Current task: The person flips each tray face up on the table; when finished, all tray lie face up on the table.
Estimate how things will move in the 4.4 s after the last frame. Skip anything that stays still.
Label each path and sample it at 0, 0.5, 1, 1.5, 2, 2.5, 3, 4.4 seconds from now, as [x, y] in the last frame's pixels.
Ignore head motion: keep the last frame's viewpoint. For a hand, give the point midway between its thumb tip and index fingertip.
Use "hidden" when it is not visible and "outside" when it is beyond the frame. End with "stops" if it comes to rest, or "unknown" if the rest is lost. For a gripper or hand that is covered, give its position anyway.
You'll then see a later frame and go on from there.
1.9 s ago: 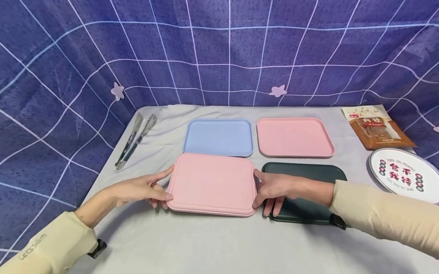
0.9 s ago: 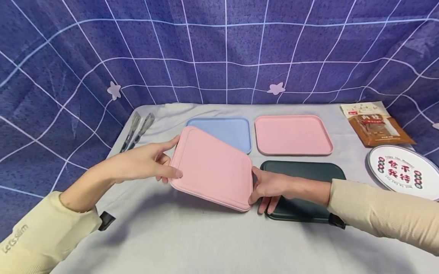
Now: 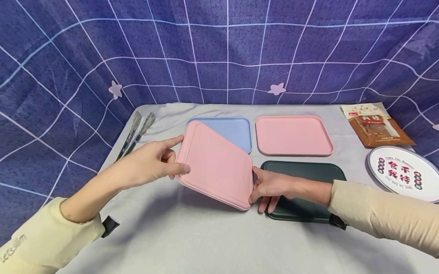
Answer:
pink tray: [216, 165] [215, 166] [218, 165] [221, 167] [223, 167] [240, 163] [276, 158] [218, 171]
left hand: [183, 151] [184, 153] [185, 155] [187, 155] [195, 154] [192, 168] [186, 168] [168, 167]
right hand: [245, 181] [242, 172] [197, 135] [188, 132] [197, 131] [221, 126] [274, 110] [256, 161]

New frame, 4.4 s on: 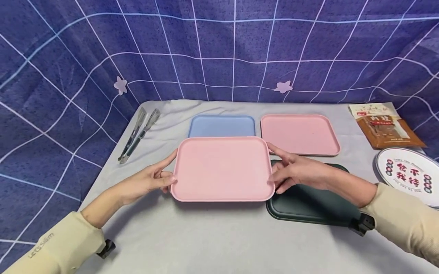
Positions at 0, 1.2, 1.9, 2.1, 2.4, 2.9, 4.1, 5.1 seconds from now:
pink tray: [223, 169] [217, 181] stops
left hand: [172, 164] [172, 178] [173, 177] [173, 177] [173, 178] [173, 178] [221, 158] [264, 186]
right hand: [262, 160] [253, 176] [253, 177] [253, 177] [253, 177] [252, 177] [293, 162] [348, 187]

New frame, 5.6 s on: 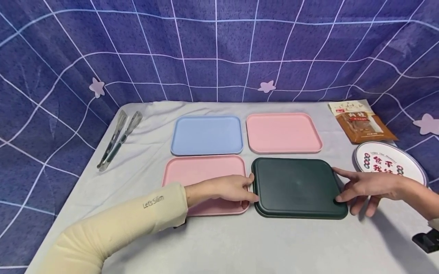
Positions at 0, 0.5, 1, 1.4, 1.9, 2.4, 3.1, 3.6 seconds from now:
dark green tray: [298, 186] [302, 179] [306, 175] [307, 174] [306, 173] [310, 172] [315, 174] [319, 174]
left hand: [252, 187] [258, 176] [269, 165] [273, 162] [275, 161] [289, 165] [287, 157] [294, 156]
right hand: [332, 182] [333, 182] [336, 183] [336, 181] [332, 181] [333, 181] [295, 130] [289, 136]

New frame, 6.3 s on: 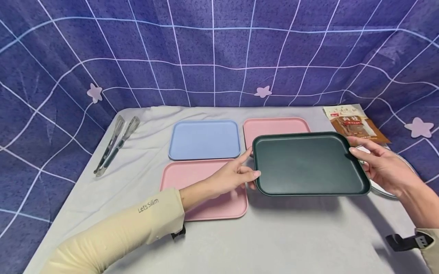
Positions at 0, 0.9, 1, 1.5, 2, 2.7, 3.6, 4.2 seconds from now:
dark green tray: [309, 164] [299, 182] [299, 184] [295, 185] stops
left hand: [252, 159] [251, 175] [250, 177] stops

